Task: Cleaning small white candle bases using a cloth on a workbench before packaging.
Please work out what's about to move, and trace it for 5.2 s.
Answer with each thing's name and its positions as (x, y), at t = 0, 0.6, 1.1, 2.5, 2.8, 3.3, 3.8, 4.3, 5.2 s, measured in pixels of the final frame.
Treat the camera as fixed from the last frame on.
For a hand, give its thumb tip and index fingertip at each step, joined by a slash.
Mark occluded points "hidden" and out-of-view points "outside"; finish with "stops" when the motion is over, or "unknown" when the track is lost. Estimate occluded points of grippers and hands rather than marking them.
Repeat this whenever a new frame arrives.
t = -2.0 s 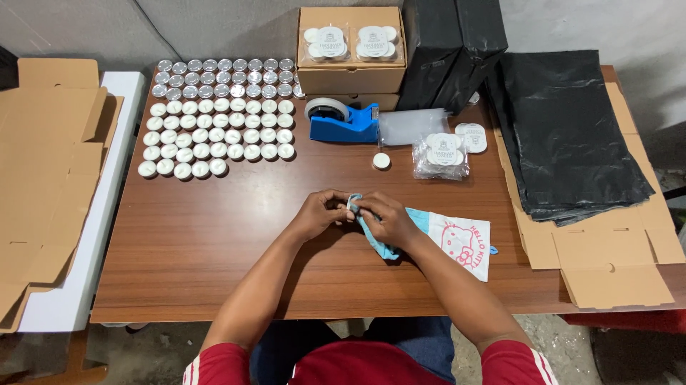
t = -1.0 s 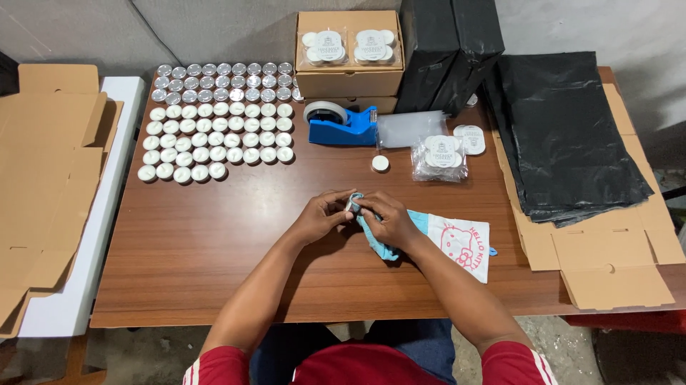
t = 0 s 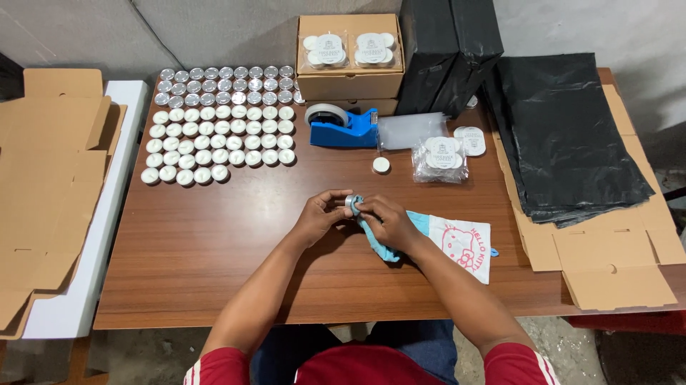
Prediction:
white tealight candle in metal cup: (350, 204) (354, 205) (354, 207) (353, 199) (355, 202) (354, 202) (347, 193) (357, 167) (359, 164)
blue and white Hello Kitty cloth: (431, 231) (433, 231) (432, 232) (431, 232) (431, 231) (432, 231) (444, 235) (459, 241) (459, 238)
left hand: (353, 213)/(352, 193) (356, 216)/(353, 195) (357, 216)/(354, 195) (354, 206)/(353, 189) (356, 211)/(357, 190) (356, 209)/(357, 198) (351, 200)/(346, 179) (361, 174)/(352, 157) (240, 184)/(228, 181)
right hand: (361, 210)/(355, 206) (364, 203)/(357, 200) (365, 202)/(360, 197) (362, 211)/(358, 206) (365, 208)/(359, 202) (366, 204)/(358, 197) (377, 207)/(372, 200) (381, 213)/(378, 208) (383, 209)/(390, 204)

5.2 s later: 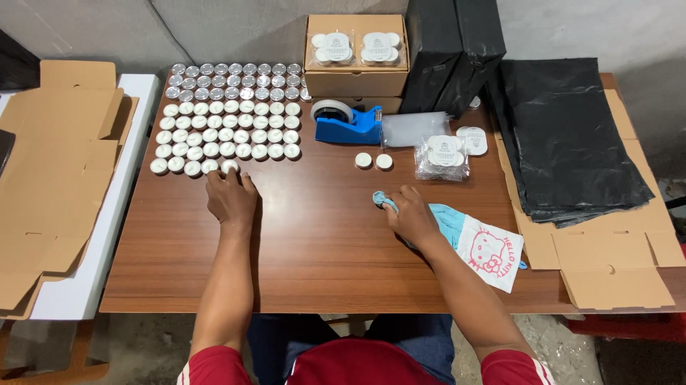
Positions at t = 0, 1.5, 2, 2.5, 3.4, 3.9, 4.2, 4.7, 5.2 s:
blue and white Hello Kitty cloth: (459, 235) (446, 229) (441, 226) stops
white tealight candle in metal cup: (229, 167) (357, 195) stops
left hand: (245, 177)/(234, 174) (359, 208)/(359, 186) (358, 208)/(355, 186) (356, 206)/(353, 186) (363, 210)/(360, 191) (360, 206)/(358, 188) stops
right hand: (385, 205)/(391, 201) (366, 196)/(365, 190) stops

